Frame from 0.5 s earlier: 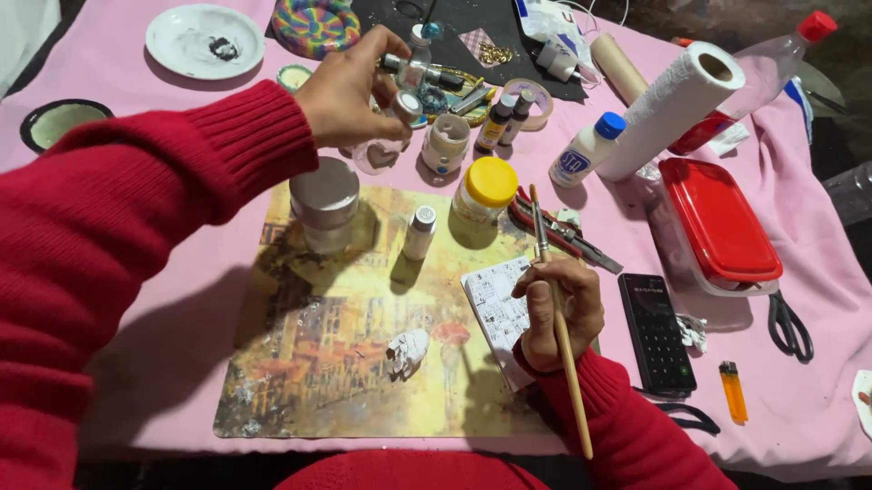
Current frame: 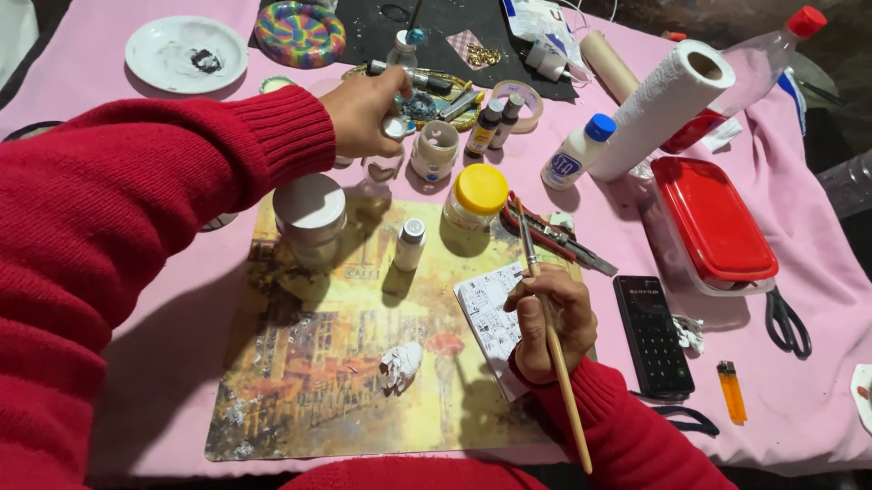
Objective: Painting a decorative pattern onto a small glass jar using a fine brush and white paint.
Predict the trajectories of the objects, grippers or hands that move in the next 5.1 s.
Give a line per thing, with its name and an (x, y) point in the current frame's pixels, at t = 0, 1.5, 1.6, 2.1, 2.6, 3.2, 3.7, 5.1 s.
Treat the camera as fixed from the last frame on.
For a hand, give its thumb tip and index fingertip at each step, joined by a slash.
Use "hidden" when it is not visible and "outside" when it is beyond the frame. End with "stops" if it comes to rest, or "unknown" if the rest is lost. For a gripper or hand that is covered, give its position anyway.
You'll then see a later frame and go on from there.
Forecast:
small clear glass bottle with white cap and heart decoration: (386, 155) (374, 175) stops
wooden-handled paintbrush: (552, 335) (529, 347) (526, 348) (524, 338) (570, 329) (611, 261) (498, 252) (495, 264)
crumpled white paint-stained tissue: (399, 366) (399, 366) (406, 374) (416, 350) (410, 353) (407, 337) (411, 343) (429, 402)
left hand: (398, 147)/(405, 92) (397, 397)/(393, 352) (406, 399)/(410, 340) (412, 350)/(401, 359) (408, 344)/(406, 344) (407, 345)/(406, 326) (408, 348)/(412, 330) (420, 436)/(430, 402)
right hand: (530, 298)/(535, 281) (499, 306)/(519, 288) (498, 303)/(515, 289) (497, 305)/(498, 285) (520, 304)/(515, 291) (522, 288)/(521, 284) (520, 265)/(510, 252) (460, 429)/(426, 412)

